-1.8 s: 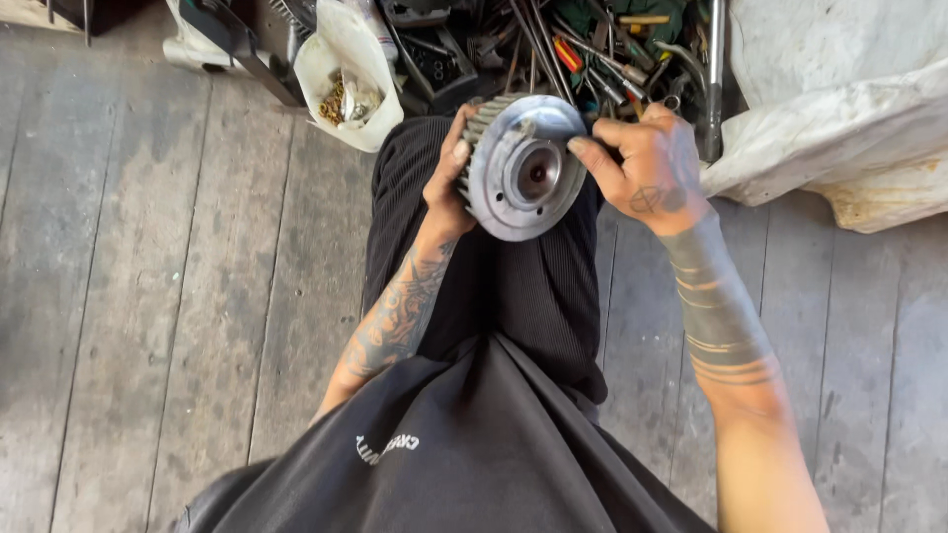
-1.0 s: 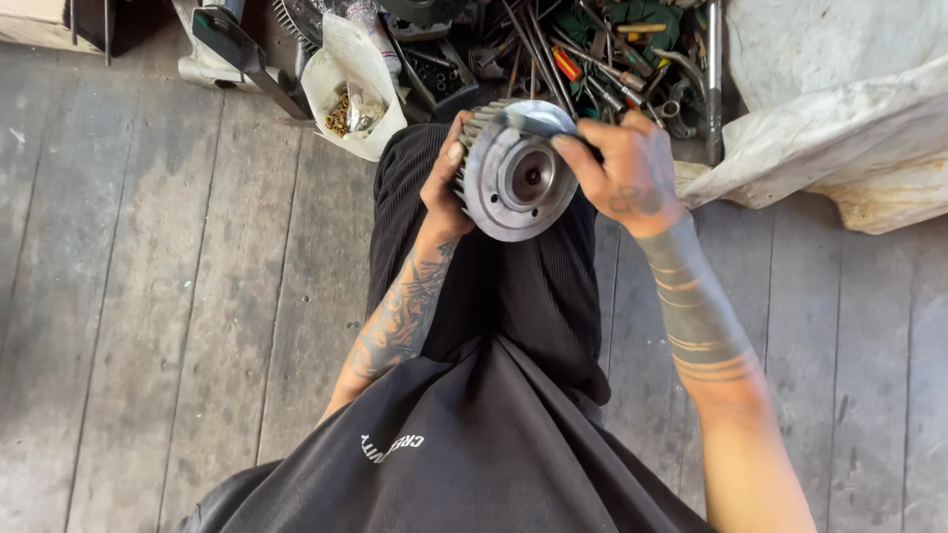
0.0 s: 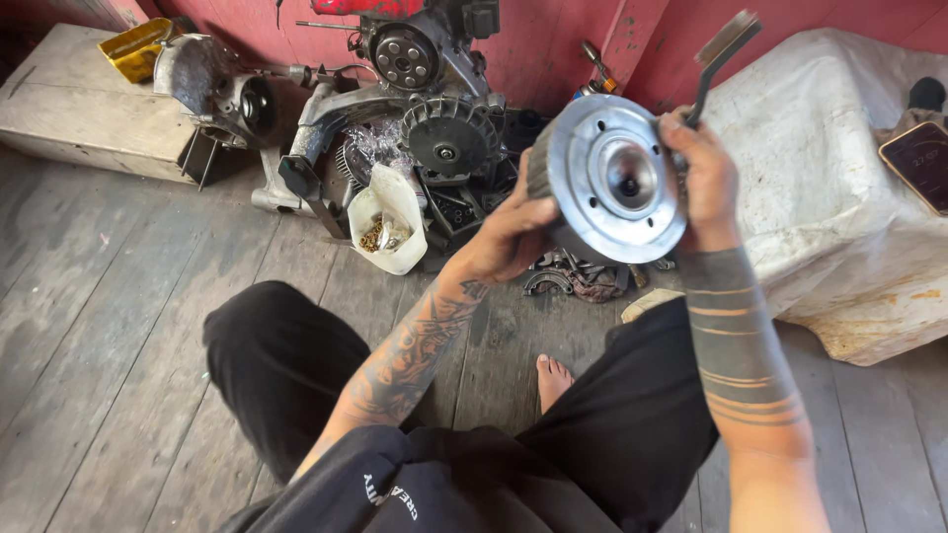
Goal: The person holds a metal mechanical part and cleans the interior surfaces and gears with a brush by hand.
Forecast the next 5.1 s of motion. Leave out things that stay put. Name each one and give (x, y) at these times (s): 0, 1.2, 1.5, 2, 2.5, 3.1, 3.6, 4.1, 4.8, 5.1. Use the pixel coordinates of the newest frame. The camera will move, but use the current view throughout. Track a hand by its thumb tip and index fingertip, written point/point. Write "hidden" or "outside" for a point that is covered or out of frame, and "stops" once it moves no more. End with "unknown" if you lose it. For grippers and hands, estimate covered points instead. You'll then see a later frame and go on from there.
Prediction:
round finned metal cylinder head: (610, 179) (491, 169) (493, 182) (491, 220) (514, 219) (507, 220) (510, 226) (514, 223) (520, 225) (511, 218)
black-handled wire brush: (702, 86) (592, 120) (623, 104) (616, 120) (552, 151) (566, 139) (551, 162) (556, 175) (579, 147) (574, 143)
left hand: (546, 203)/(556, 151) (410, 187)/(446, 150) (414, 209)/(441, 171) (411, 244)/(449, 197) (437, 247)/(458, 207) (438, 256)/(460, 201) (442, 255)/(466, 203) (453, 248)/(473, 201) (452, 243)/(479, 202) (441, 242)/(469, 196)
right hand: (666, 122)/(669, 128) (593, 118)/(600, 137) (630, 101)/(629, 106) (600, 104)/(624, 129) (534, 136)/(586, 157) (531, 148)/(581, 168) (531, 157)/(575, 172) (527, 160)/(571, 170) (530, 159)/(580, 178) (532, 159)/(580, 176)

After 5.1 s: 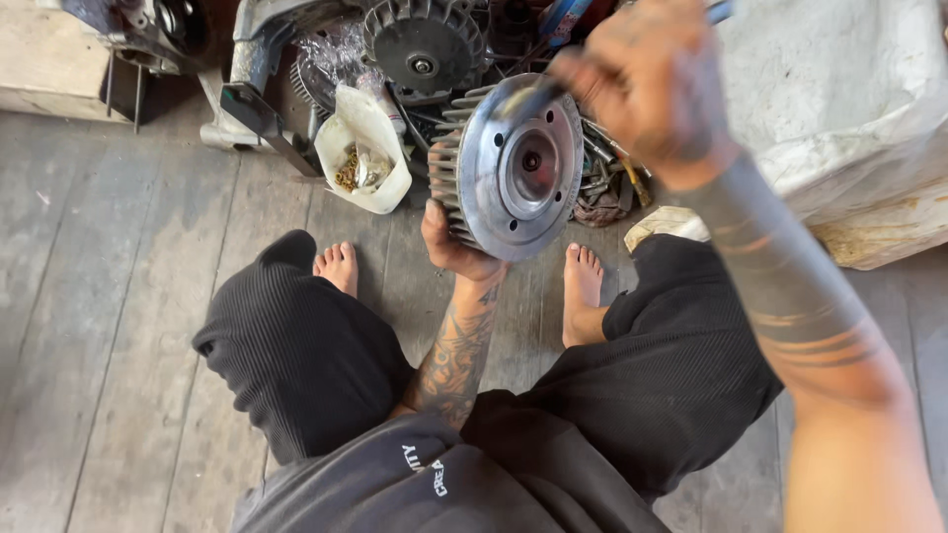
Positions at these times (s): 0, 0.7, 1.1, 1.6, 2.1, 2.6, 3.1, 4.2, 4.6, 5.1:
round finned metal cylinder head: (510, 167) (494, 169) (483, 175) (486, 173) (514, 173) (523, 178) (531, 171) (489, 153) (508, 162) (520, 162)
black-handled wire brush: (595, 65) (587, 91) (558, 115) (572, 103) (622, 70) (575, 122) (607, 81) (627, 44) (612, 95) (614, 90)
left hand: (425, 204)/(454, 141) (415, 217)/(426, 154) (421, 239)/(409, 170) (445, 246)/(438, 159) (449, 217)/(472, 158) (438, 187)/(487, 135) (446, 170)/(485, 119) (398, 170)/(431, 126) (418, 163)/(461, 114) (431, 155)/(474, 123)
right hand: (538, 93)/(601, 111) (548, 90)/(604, 120) (545, 96)/(592, 135) (542, 89)/(587, 128) (570, 97)/(615, 109) (538, 130)/(588, 128) (554, 102)/(605, 105) (556, 77)/(614, 79) (558, 82)/(631, 81) (559, 85)/(603, 82)

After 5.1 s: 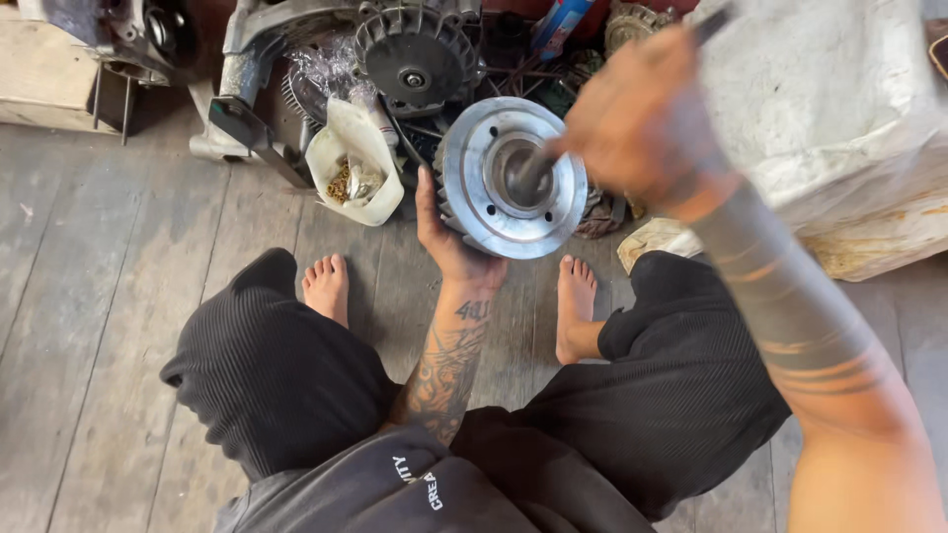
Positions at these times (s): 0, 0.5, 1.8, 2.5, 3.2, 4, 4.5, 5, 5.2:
round finned metal cylinder head: (512, 178) (542, 186) (544, 190) (537, 192) (550, 199) (570, 212) (569, 207) (539, 192) (519, 189)
black-handled wire brush: (607, 107) (621, 70) (627, 86) (633, 78) (623, 99) (630, 115) (618, 116) (605, 117) (594, 125)
left hand: (422, 171)/(465, 138) (450, 158)/(510, 139) (464, 182)/(505, 156) (465, 190)/(508, 175) (483, 193)/(524, 190) (499, 189)/(542, 173) (496, 183)/(542, 168) (458, 185)/(499, 166) (440, 189)/(489, 161)
right hand: (552, 101)/(597, 98) (575, 77)/(629, 102) (555, 107)/(613, 120) (565, 104)/(623, 116) (567, 115)/(635, 132) (576, 111)/(651, 137) (569, 117)/(634, 145) (590, 112)/(601, 100) (567, 122)/(594, 114)

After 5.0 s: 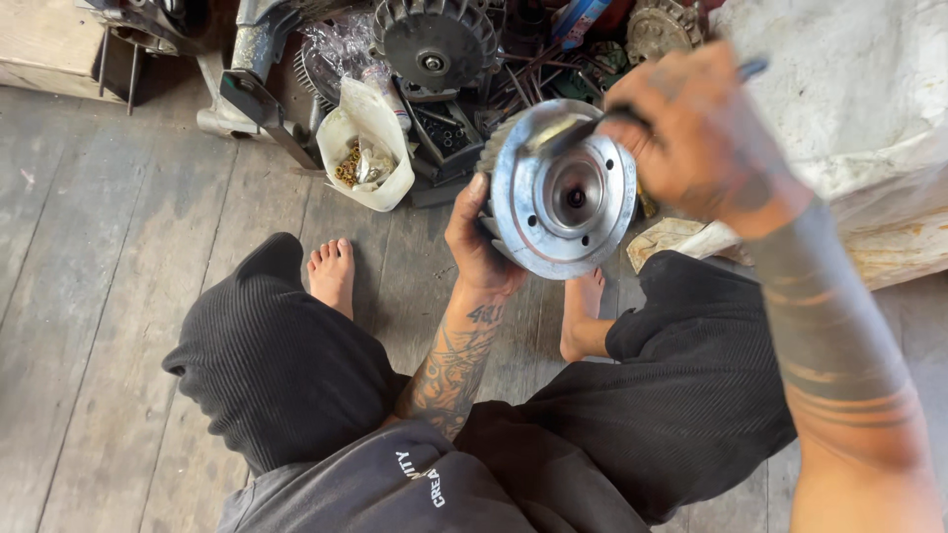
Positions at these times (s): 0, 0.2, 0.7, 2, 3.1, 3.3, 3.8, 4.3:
round finned metal cylinder head: (560, 188) (541, 184) (537, 187) (556, 194) (541, 186) (528, 170) (532, 175) (557, 178)
black-handled wire brush: (634, 113) (623, 120) (660, 75) (636, 110) (640, 113) (681, 106) (666, 107) (663, 96)
left hand: (477, 177)/(520, 159) (459, 180)/(511, 153) (448, 189)/(503, 151) (471, 178)/(528, 155) (444, 171)/(502, 147) (435, 169)/(488, 136) (439, 161)/(488, 131) (473, 148)/(524, 133)
right hand: (619, 107)/(631, 94) (596, 117)/(623, 109) (590, 110)/(605, 105) (603, 138)/(619, 134) (602, 128)/(618, 122) (611, 115)/(635, 114) (619, 113)/(635, 110) (624, 109)/(655, 109)

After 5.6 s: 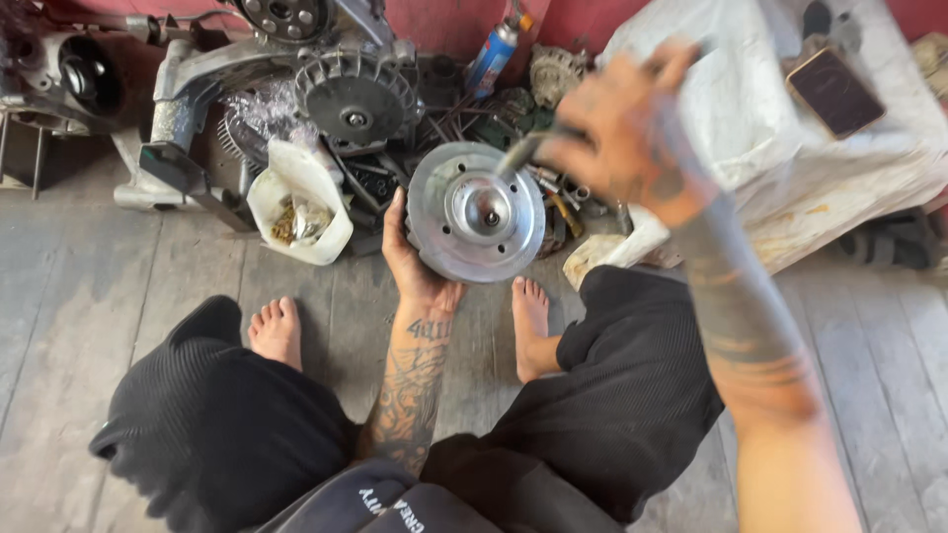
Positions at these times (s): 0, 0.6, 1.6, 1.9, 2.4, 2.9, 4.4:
round finned metal cylinder head: (474, 212) (475, 215) (439, 216) (432, 226) (402, 224) (409, 222) (411, 209)
black-handled wire brush: (592, 110) (550, 157) (549, 184) (540, 191) (518, 213) (530, 184) (513, 200)
left hand: (399, 194)/(441, 174) (399, 192)/(447, 173) (379, 243)/(393, 196) (415, 285)/(391, 220) (390, 293)/(357, 226) (388, 300)/(362, 227) (381, 270)/(358, 205)
right hand: (521, 164)/(560, 148) (520, 165)/(553, 145) (526, 176)/(558, 177) (508, 178)/(545, 170) (497, 193)/(527, 198) (494, 187)/(522, 185) (491, 203)/(502, 198)

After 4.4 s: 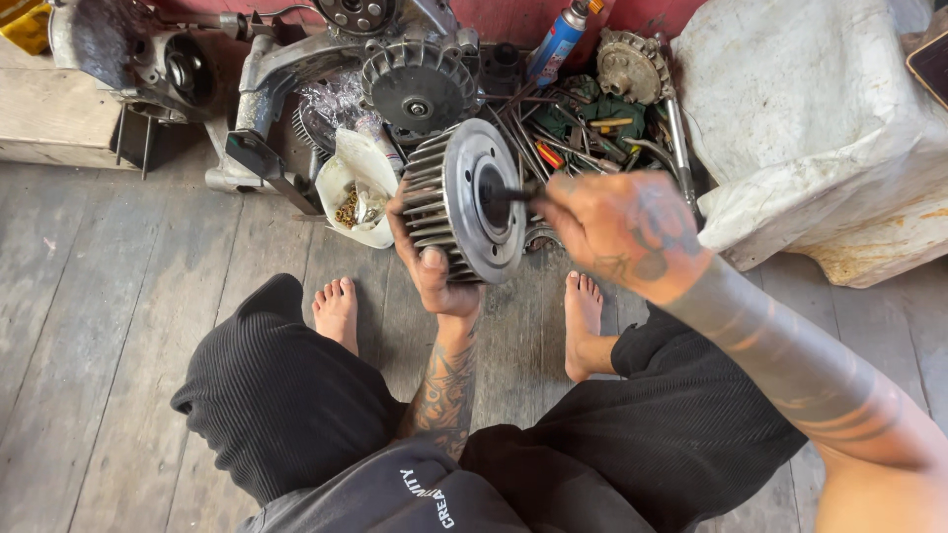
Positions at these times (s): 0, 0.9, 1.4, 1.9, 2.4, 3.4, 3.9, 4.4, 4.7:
round finned metal cylinder head: (465, 201) (511, 206) (535, 212) (537, 208) (556, 215) (506, 194) (499, 193) (501, 200) (501, 192)
black-handled wire brush: (570, 195) (625, 140) (611, 165) (678, 122) (676, 95) (576, 181) (548, 218) (547, 216) (563, 189)
left hand: (433, 261)/(415, 196) (428, 208)/(466, 172) (446, 192)/(499, 168) (451, 186)/(509, 168) (473, 195)/(529, 183) (439, 217)/(461, 194) (425, 222)/(457, 185) (425, 214)/(461, 181) (423, 212)/(458, 178)
right hand: (547, 198)/(559, 194) (580, 150)/(606, 136) (576, 159)/(599, 142) (613, 130)/(637, 119) (609, 146)/(635, 131) (578, 185)/(549, 145) (557, 195)/(511, 166) (557, 186)/(511, 162) (572, 197)/(517, 159)

